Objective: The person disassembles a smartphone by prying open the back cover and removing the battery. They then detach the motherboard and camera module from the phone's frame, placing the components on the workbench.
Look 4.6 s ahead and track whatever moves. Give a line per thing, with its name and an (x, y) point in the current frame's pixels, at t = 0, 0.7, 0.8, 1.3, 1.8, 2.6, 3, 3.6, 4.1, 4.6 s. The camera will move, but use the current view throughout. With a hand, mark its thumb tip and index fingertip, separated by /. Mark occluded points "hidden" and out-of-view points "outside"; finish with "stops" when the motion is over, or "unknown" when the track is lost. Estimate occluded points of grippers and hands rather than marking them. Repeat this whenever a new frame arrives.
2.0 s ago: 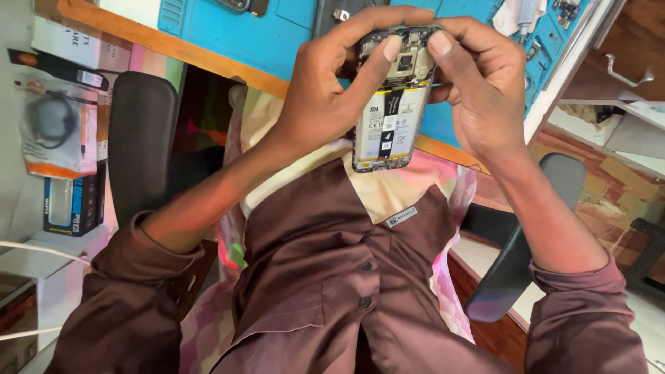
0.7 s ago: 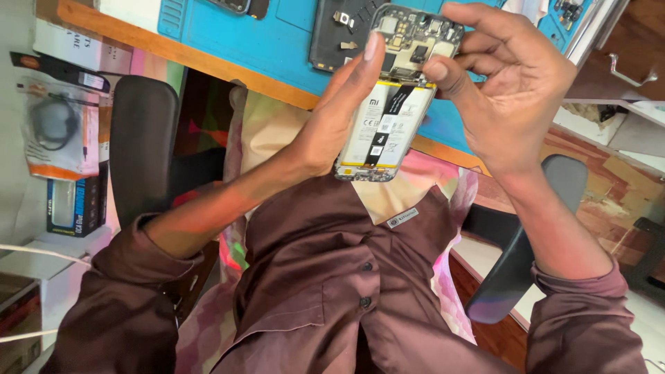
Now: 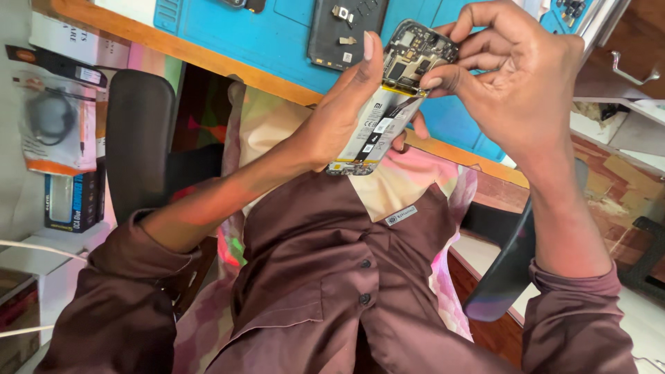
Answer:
opened smartphone frame with battery: (389, 102) (389, 110) (391, 111) (385, 102) (385, 89) (380, 91) stops
phone motherboard: (418, 58) (425, 70) (429, 72) (442, 97) (430, 59) (408, 44) (406, 43) (404, 48) (398, 41) (399, 39)
left hand: (366, 40)/(427, 92) (385, 51)/(440, 54) (388, 54)/(441, 52) (380, 36)/(443, 34) (357, 11)/(432, 10) (340, 11)/(431, 15) (343, 13)/(431, 18) (381, 46)/(422, 25) (371, 34)/(422, 16) (374, 35)/(415, 10)
right hand: (437, 60)/(454, 40) (430, 83)/(463, 49) (437, 79)/(466, 50) (475, 88)/(453, 64) (472, 39)/(472, 28) (452, 47)/(450, 47) (451, 47)/(448, 46) (445, 53)/(448, 54) (441, 50)/(442, 52) (439, 44)/(436, 38)

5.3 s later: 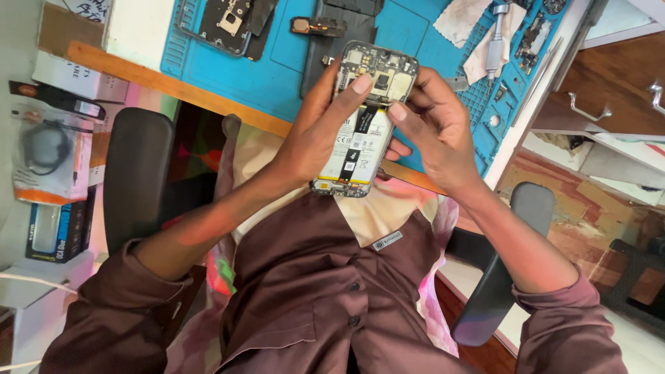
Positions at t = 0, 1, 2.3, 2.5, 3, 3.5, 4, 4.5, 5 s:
opened smartphone frame with battery: (363, 121) (366, 127) (373, 138) (371, 137) (367, 132) (365, 129) (369, 134) (362, 129) (366, 137)
phone motherboard: (378, 77) (383, 86) (393, 98) (391, 97) (384, 92) (381, 88) (386, 98) (375, 86) (383, 95)
left hand: (361, 80)/(383, 67) (374, 97)/(385, 73) (362, 104)/(398, 82) (363, 103)/(398, 81) (355, 95)/(382, 66) (355, 92)/(386, 69) (362, 107)/(384, 79) (352, 90)/(383, 72) (359, 99)/(385, 76)
right hand: (396, 107)/(391, 79) (390, 107)/(402, 60) (406, 120)/(437, 52) (403, 118)/(434, 53) (392, 110)/(415, 59) (394, 112)/(420, 44) (388, 118)/(403, 67) (388, 110)/(402, 48) (379, 124)/(404, 51)

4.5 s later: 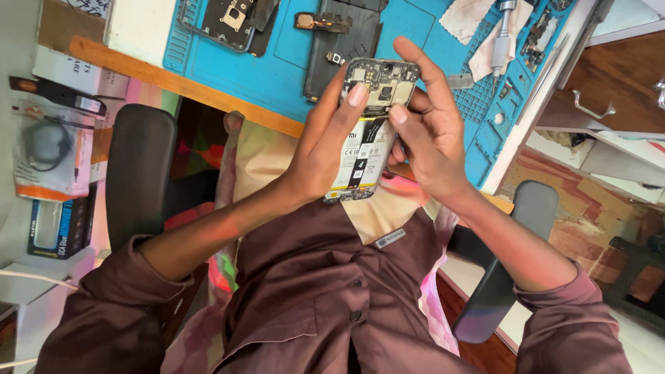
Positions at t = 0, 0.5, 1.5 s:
left hand: (358, 92)/(389, 74) (365, 101)/(391, 77) (377, 104)/(380, 53)
right hand: (394, 112)/(410, 48) (385, 126)/(411, 51) (393, 113)/(398, 51)

